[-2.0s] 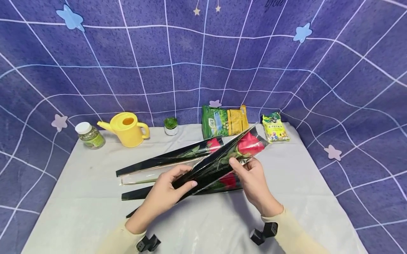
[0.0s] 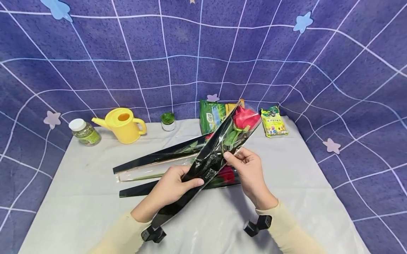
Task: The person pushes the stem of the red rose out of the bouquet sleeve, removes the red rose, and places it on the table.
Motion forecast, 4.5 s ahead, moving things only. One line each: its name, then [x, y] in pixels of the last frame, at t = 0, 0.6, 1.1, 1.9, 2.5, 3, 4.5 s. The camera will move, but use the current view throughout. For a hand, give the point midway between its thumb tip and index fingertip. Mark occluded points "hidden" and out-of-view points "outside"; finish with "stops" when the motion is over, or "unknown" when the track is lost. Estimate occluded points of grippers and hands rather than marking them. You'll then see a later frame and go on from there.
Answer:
short-stemmed red rose: [228, 144] [233, 145] [232, 145] [231, 148] [236, 146] [231, 146] [236, 148]
right hand: [225, 158] [217, 159] [217, 159] [218, 167] [219, 151] [226, 150] [224, 155]

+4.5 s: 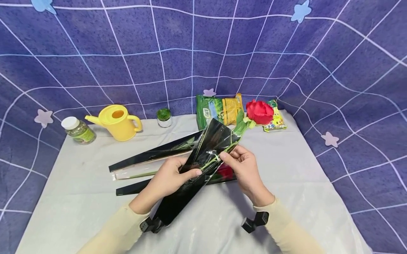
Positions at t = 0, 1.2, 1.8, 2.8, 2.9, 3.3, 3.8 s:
black bouquet sleeve: [197, 166] [191, 188] [201, 211] [205, 221] [205, 221] [206, 218] [198, 213]
short-stemmed red rose: [231, 145] [253, 148] [299, 157] stops
left hand: [196, 172] [185, 192] [191, 219] [199, 229] [199, 229] [200, 226] [170, 213]
right hand: [220, 152] [265, 137] [297, 146] [293, 148] [294, 145] [248, 189] [246, 195]

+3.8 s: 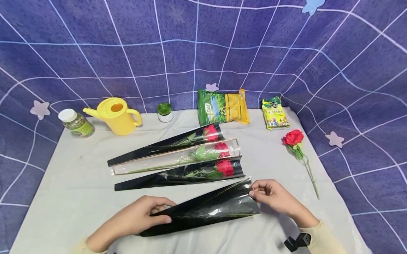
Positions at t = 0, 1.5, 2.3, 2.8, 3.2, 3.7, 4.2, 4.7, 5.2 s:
black bouquet sleeve: [185, 175] [187, 174] [188, 175] [192, 153] [201, 156] [206, 155] [206, 157] [205, 160] [205, 162]
long-stemmed red rose: [199, 173] [198, 173] [200, 172] [206, 145] [216, 150] [223, 145] [225, 143] [227, 140] [228, 147]
left hand: [169, 212] [176, 178] [180, 175] [178, 157] [190, 161] [184, 175] [188, 174] [188, 176] [194, 174]
right hand: [248, 195] [205, 172] [212, 171] [219, 163] [218, 152] [225, 138] [215, 146] [210, 147] [207, 155]

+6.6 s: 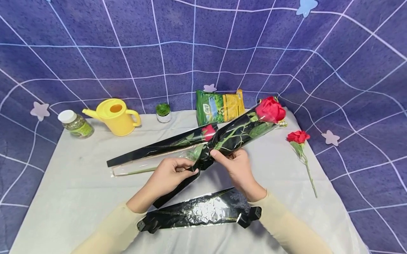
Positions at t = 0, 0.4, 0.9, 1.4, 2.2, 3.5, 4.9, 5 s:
black bouquet sleeve: [206, 157] [207, 155] [211, 147] [210, 149] [212, 150] [208, 157] [206, 157] [203, 156]
long-stemmed red rose: [235, 135] [237, 134] [240, 127] [238, 128] [250, 124] [247, 124] [251, 126] [248, 122]
left hand: [193, 170] [189, 173] [179, 172] [188, 172] [188, 173] [190, 174] [181, 175] [176, 175]
right hand: [210, 149] [216, 143] [225, 131] [218, 136] [217, 140] [213, 148] [222, 153] [227, 151]

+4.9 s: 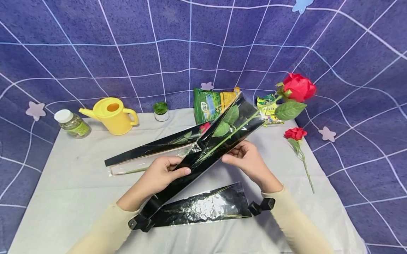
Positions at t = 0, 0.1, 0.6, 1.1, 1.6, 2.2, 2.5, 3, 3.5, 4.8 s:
black bouquet sleeve: [203, 155] [201, 154] [195, 165] [194, 168] [190, 181] [192, 196] [195, 198] [196, 201] [196, 199] [186, 190]
long-stemmed red rose: [248, 123] [245, 119] [242, 134] [243, 136] [285, 132] [314, 151] [293, 160] [291, 166] [283, 165] [283, 165]
left hand: [179, 173] [174, 173] [169, 182] [167, 183] [161, 198] [170, 204] [173, 205] [176, 206] [176, 206] [129, 203]
right hand: [219, 150] [225, 149] [259, 126] [260, 125] [308, 116] [318, 125] [285, 138] [279, 144] [259, 148] [228, 173]

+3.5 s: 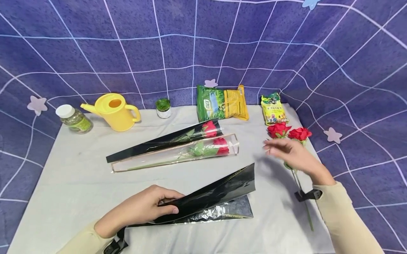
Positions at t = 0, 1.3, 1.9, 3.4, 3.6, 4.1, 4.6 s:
black bouquet sleeve: [198, 200] [188, 190] stops
red rose in clear sleeve: [182, 152] [182, 152] [180, 153] [183, 145] [189, 143] [198, 144] [202, 144]
left hand: [178, 206] [131, 201] [161, 163] [177, 149] [180, 150] [183, 150] [182, 156]
right hand: [263, 148] [231, 173] [208, 151] [207, 164] [209, 152] [217, 140] [219, 136]

